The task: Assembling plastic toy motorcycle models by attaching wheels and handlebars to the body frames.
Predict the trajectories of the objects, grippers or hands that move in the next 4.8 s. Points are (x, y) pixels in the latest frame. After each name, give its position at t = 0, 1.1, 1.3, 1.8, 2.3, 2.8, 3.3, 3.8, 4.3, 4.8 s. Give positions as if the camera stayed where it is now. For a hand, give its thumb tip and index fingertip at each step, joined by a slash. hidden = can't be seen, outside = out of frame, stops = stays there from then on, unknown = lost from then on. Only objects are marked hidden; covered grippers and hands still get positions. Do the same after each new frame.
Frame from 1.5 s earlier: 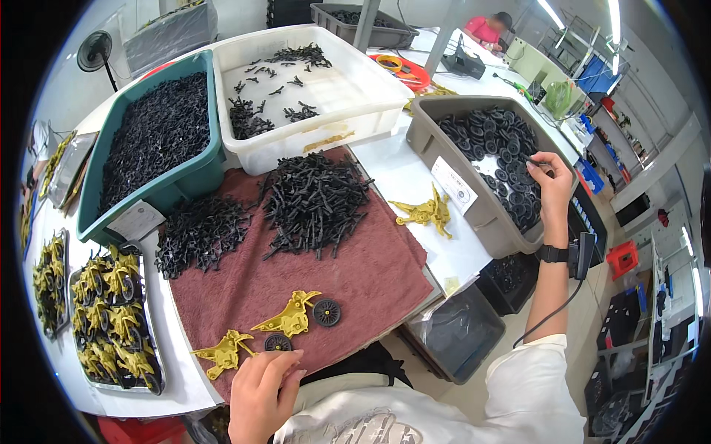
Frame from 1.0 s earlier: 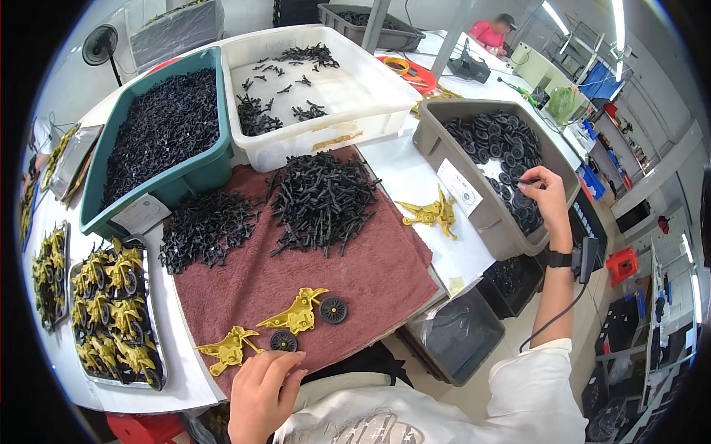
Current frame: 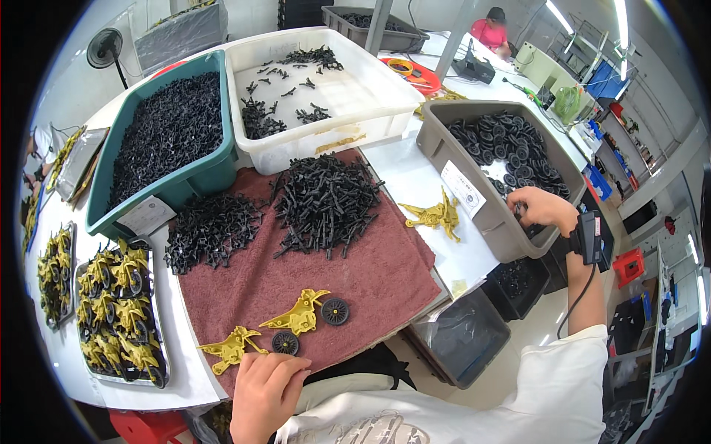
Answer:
black spoked toy wheel: hidden (237, 381) (212, 372) stops
black spoked toy wheel: (519, 210) (291, 350) (300, 352) (300, 347) (244, 364) (258, 358) stops
small black kickstand: hidden hidden hidden hidden hidden hidden hidden hidden (223, 261) (194, 337)
left hand: (304, 376)/(304, 367) (268, 392)/(231, 362) (241, 385)/(202, 357) (241, 384)/(206, 361) (236, 387)/(211, 362) (236, 388)/(211, 364) (229, 386)/(200, 361) (215, 284)/(213, 260) (224, 268)/(214, 258) (208, 336)/(200, 327)
right hand: (524, 229)/(512, 214) (281, 356)/(278, 337) (299, 359)/(293, 337) (318, 355)/(291, 328) (276, 371)/(219, 333) (287, 374)/(264, 356) (302, 367)/(283, 339) (436, 235)/(430, 217) (380, 236)/(373, 220) (294, 253)/(292, 245)

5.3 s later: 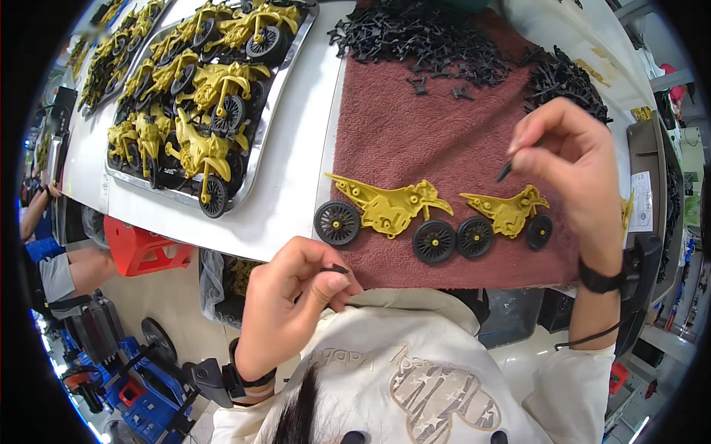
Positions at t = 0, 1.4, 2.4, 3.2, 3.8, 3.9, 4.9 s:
black toy handlebar: (505, 170) (467, 183) (407, 183) (405, 170) stops
small black kickstand: (337, 270) (368, 244) hidden (401, 251) stops
yellow motorcycle body shell: (628, 209) hidden hidden (622, 208) (629, 218) (612, 216) (386, 203)
left hand: (345, 272)/(338, 269) (371, 257)/(355, 261) (363, 253)/(352, 261) (373, 265)/(357, 257) (345, 255)/(328, 223) (369, 257)/(352, 214) (348, 244)/(364, 186)
right hand: (514, 151)/(515, 133) (464, 195)/(455, 172) (415, 202)/(420, 173) (616, 221)/(630, 201) (641, 230)/(646, 206) (628, 233)/(634, 202) (431, 225)/(430, 187)

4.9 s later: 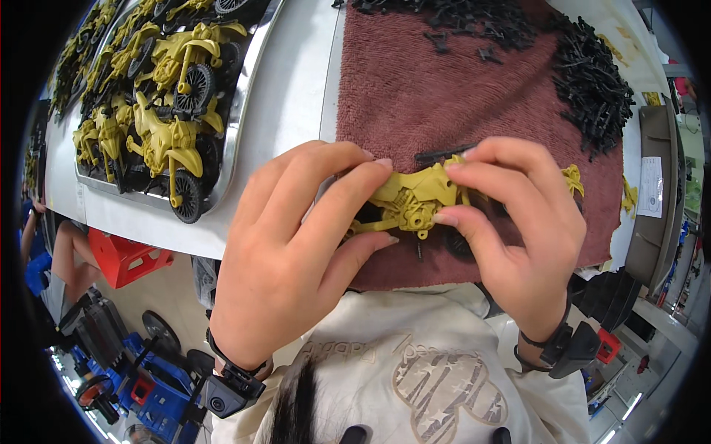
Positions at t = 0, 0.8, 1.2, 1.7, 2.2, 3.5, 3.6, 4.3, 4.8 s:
yellow motorcycle body half: hidden (418, 209) (416, 203) (408, 236) (410, 260) (469, 220) (500, 235) (469, 297) (463, 313)
black spoked toy wheel: (367, 213) (344, 218) (334, 221) hidden hidden (399, 229) (480, 215) (509, 323) (494, 362)
black toy handlebar: (447, 153) (451, 165) (448, 163) (498, 243) (514, 274) (525, 246) hidden hidden hidden
small black kickstand: (420, 250) (419, 260) (418, 257) hidden hidden hidden (410, 271) (397, 304) (398, 318)
yellow motorcycle body shell: (413, 196) (417, 212) (415, 207) (409, 257) (417, 287) (470, 255) (513, 250) (481, 286) (480, 311)
left hand: (358, 238)/(378, 170) (373, 255)/(382, 177) (378, 251)/(387, 175) (397, 289)/(360, 218) (406, 329)/(346, 223) (429, 292)/(397, 230) (443, 318)/(413, 226) (399, 293)/(411, 268) (387, 295)/(421, 280)
right hand: (456, 213)/(460, 171) (446, 238)/(460, 194) (443, 229)/(459, 190) (447, 281)/(507, 166) (457, 313)/(479, 221) (473, 291)/(506, 194) (468, 285)/(495, 183) (425, 306)/(439, 255) (416, 329)/(443, 270)

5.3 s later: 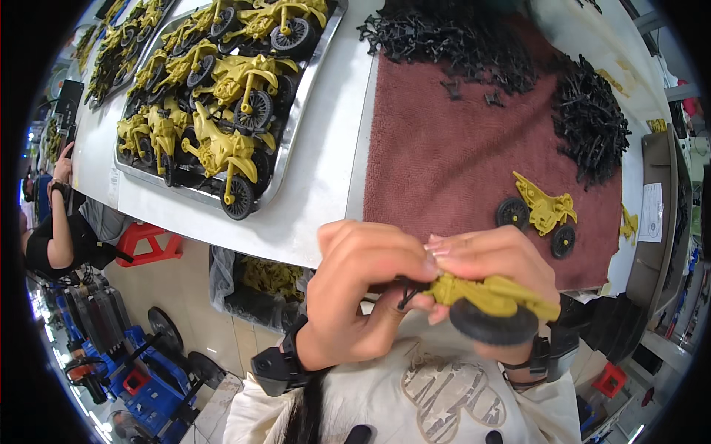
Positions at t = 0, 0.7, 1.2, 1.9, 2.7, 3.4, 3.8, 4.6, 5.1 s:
yellow motorcycle body half: (464, 295) (95, 80) (157, 60) hidden hidden hidden hidden hidden hidden
yellow motorcycle body half: (545, 208) (545, 208) (545, 208) (517, 219) (504, 216) stops
black spoked toy wheel: (512, 213) hidden hidden (484, 233) (464, 232) stops
yellow motorcycle body shell: (472, 290) (94, 76) (156, 57) hidden hidden hidden hidden hidden hidden
small black kickstand: hidden hidden hidden hidden hidden hidden hidden (426, 276) (455, 288)
left hand: (410, 289)/(427, 265) (79, 81)/(67, 79) (176, 40)/(158, 43) (184, 43)/(177, 25) (441, 96)/(440, 79) (400, 209)/(431, 200) (420, 246)/(446, 244) (420, 274)/(431, 263) (448, 294)/(456, 279)
right hand: (427, 302)/(446, 260) (473, 279)/(506, 198) (488, 261)/(495, 232) (522, 249)/(534, 214) (607, 229)/(617, 209) (617, 155)/(624, 149) (628, 143)/(634, 143) (637, 129)/(634, 112) (632, 143)/(627, 110)

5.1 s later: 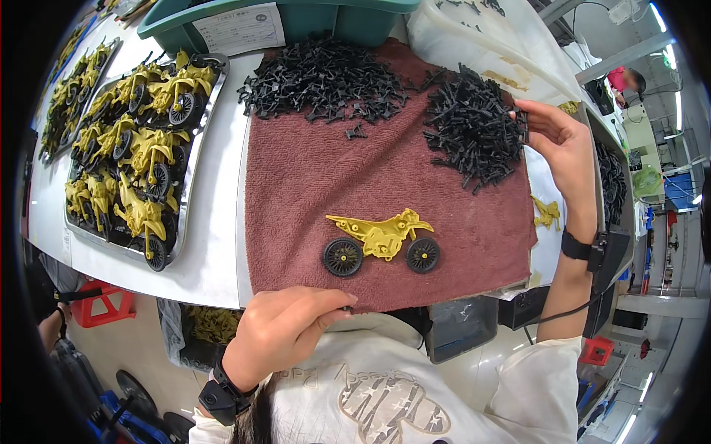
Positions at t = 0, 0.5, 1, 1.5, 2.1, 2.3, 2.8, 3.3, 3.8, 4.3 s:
black toy handlebar: (522, 124) (525, 105) (536, 91) (513, 87) (521, 89) (516, 133) (424, 237) (443, 238) (393, 224) (389, 224)
small black kickstand: (345, 310) (353, 328) (346, 314) (346, 305) (347, 298) (336, 287) (356, 290) hidden hidden hidden
left hand: (342, 316)/(343, 301) (350, 335)/(349, 319) (343, 320)/(341, 307) (338, 308)/(340, 297) (342, 306)/(341, 290) (336, 298)/(336, 282) (354, 302)/(343, 296) (359, 291)/(350, 294) (361, 290)/(352, 300) (364, 292)/(354, 300)
right hand: (528, 133)/(517, 101) (519, 110)/(529, 124) (533, 94)/(552, 120) (514, 88)/(513, 105) (520, 99)/(521, 116) (509, 147)/(500, 145) (420, 244)/(418, 227) (439, 245)/(441, 229) (404, 238)/(402, 223) (410, 228)/(411, 206)

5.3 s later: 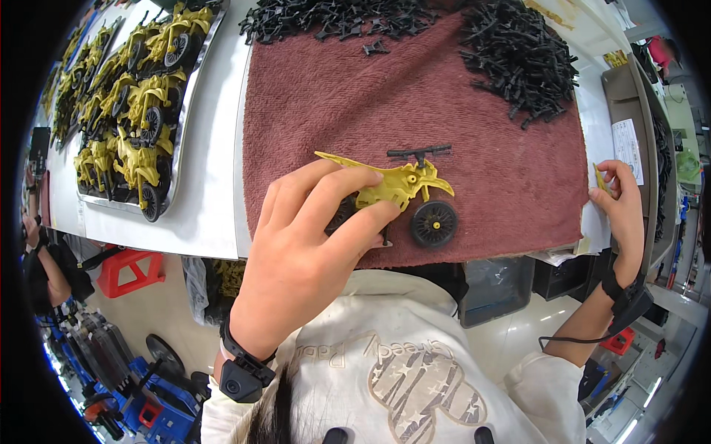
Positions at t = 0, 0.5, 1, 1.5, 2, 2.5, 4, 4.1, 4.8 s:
yellow motorcycle body half: (389, 184) (389, 184) (389, 184) (389, 184) hidden hidden (376, 236) stops
black toy handlebar: (419, 152) (419, 152) (419, 152) (419, 152) (419, 152) (419, 152) (450, 257) (448, 259) (424, 267)
yellow motorcycle body shell: (604, 185) (610, 201) (428, 202) (396, 159) (370, 181) (381, 189) (374, 248) stops
left hand: (360, 240)/(383, 209) (360, 243)/(379, 207) (383, 263)/(362, 187) (380, 261)/(373, 231) (337, 219)/(335, 150) (346, 232)/(350, 169) (371, 274)/(340, 210) (371, 276)/(340, 213) (351, 266)/(341, 202)
right hand: (597, 195)/(602, 169) (601, 192)/(607, 183) (467, 226)/(500, 113) (388, 224)/(423, 79) (420, 215)/(412, 148) (430, 217)/(432, 178) (396, 285)/(418, 211) (395, 287)/(419, 212) (396, 294)/(417, 212)

